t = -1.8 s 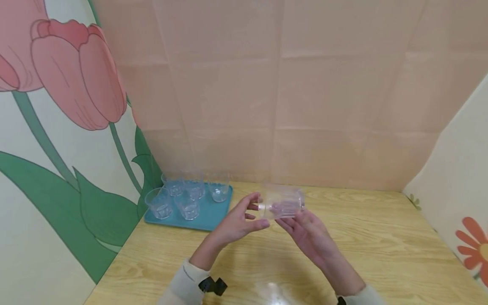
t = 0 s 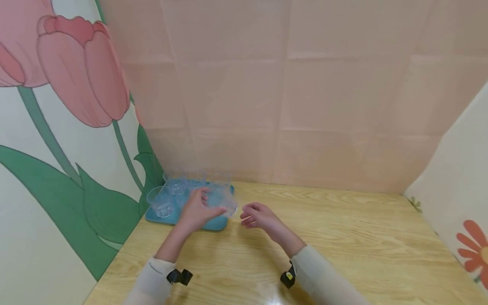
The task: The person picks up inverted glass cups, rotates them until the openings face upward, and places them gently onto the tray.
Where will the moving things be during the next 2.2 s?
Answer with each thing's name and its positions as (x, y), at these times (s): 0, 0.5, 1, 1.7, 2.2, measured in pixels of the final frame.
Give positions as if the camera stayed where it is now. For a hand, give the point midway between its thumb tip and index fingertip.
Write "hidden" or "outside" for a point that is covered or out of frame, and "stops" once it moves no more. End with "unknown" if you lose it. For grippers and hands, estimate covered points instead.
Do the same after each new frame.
clear cup: (221, 200) (214, 205) stops
left hand: (227, 199) (220, 202) stops
right hand: (252, 208) (479, 236) unknown

